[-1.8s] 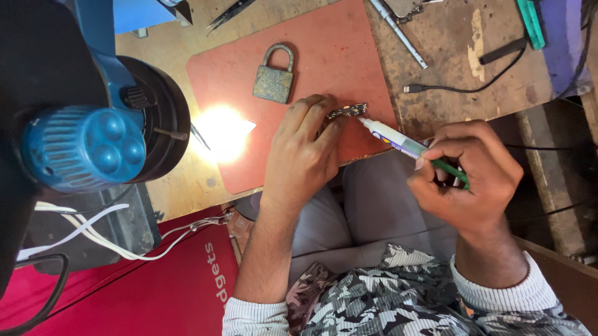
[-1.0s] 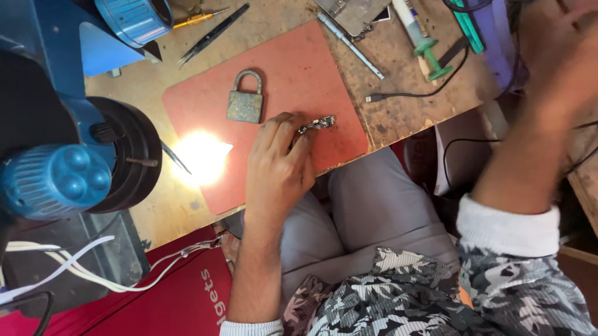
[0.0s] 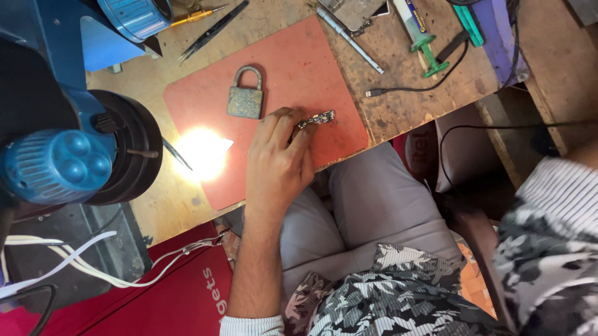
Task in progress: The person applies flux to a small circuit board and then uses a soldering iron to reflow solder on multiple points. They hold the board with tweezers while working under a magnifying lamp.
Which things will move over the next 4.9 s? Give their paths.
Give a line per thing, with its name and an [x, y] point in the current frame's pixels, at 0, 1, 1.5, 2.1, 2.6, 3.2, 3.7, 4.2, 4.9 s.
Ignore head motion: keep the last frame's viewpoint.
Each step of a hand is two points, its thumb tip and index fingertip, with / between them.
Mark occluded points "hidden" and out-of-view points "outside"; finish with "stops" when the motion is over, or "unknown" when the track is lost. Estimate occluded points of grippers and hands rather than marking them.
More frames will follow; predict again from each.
right hand: [537, 38]/[548, 19] [346, 139]/[348, 130] [344, 141]/[343, 133] stops

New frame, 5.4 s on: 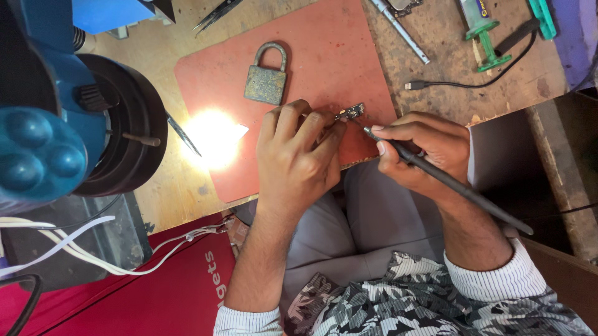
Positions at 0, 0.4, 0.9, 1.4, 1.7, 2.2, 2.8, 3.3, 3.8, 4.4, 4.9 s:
black soldering iron: [427, 167] [424, 170] [430, 166] [428, 168] [425, 167] [425, 167] [429, 159] [586, 177] outside outside outside
right hand: [378, 138]/[381, 128] [378, 139]/[377, 128] [382, 137]/[385, 128] [380, 141]/[382, 129] [377, 139]/[379, 128] [379, 140]/[378, 129] [385, 136]/[387, 125] [569, 136]/[561, 127] outside outside outside

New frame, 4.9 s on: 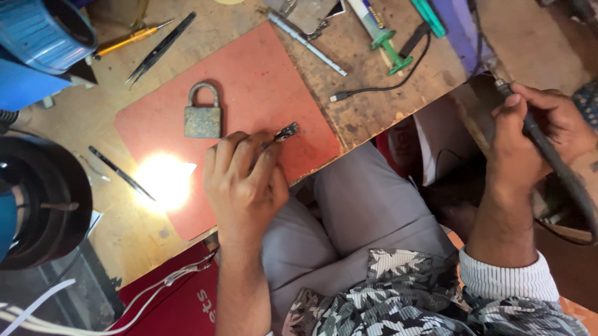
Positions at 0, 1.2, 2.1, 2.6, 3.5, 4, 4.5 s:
black soldering iron: [535, 133] [348, 164] [348, 168] [351, 162] stops
right hand: [518, 93]/[519, 90] [309, 148]/[308, 139] [307, 151]/[303, 143] [312, 147]/[311, 138] [313, 144]/[312, 137] [311, 146]/[310, 138] [311, 148]/[308, 140]

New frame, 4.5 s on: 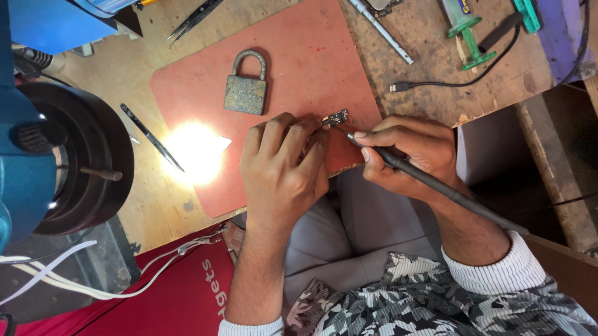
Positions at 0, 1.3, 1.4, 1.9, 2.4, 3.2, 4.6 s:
black soldering iron: [409, 169] outside outside outside [451, 185] [407, 178] [427, 164]
left hand: [320, 143]/[323, 131] [321, 129]/[318, 116] [318, 129]/[317, 117] [314, 130]/[315, 121] [306, 149]/[317, 129] [311, 146]/[317, 129] [313, 143]/[317, 132]
right hand: [363, 144]/[362, 135] outside outside outside [415, 158]/[419, 146] [361, 146]/[362, 136] [377, 139]/[376, 128]

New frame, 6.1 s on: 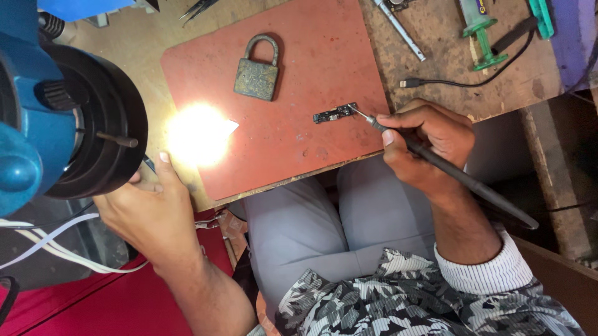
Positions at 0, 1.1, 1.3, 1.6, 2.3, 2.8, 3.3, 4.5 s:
black soldering iron: [432, 158] [422, 159] [420, 160] [419, 161] [415, 165] stops
black tweezers: [149, 163] [289, 131] [286, 131] stops
left hand: [161, 165]/[142, 179] [296, 131]/[292, 125] stops
right hand: [387, 128]/[388, 117] [374, 134]/[378, 124] [374, 133]/[375, 123] [374, 132]/[374, 124] [368, 136]/[372, 129] stops

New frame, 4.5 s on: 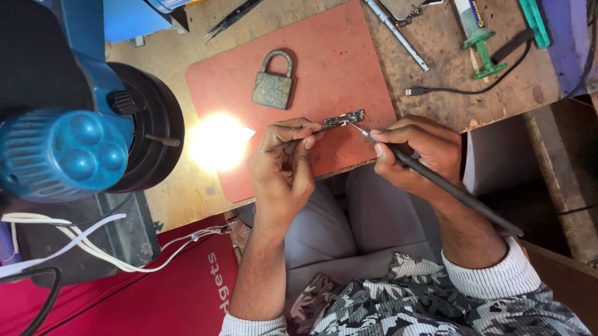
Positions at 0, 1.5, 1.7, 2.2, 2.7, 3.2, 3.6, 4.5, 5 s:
black soldering iron: [420, 168] [417, 169] [417, 168] [415, 170] [417, 168] [426, 172] [431, 173] stops
right hand: [377, 140]/[381, 133] [376, 141]/[379, 134] [375, 139]/[380, 133] [374, 141]/[377, 134] [377, 141]/[380, 133] [380, 143]/[385, 136] [384, 142]/[387, 136] [387, 145]/[393, 137] [389, 146]/[392, 140]

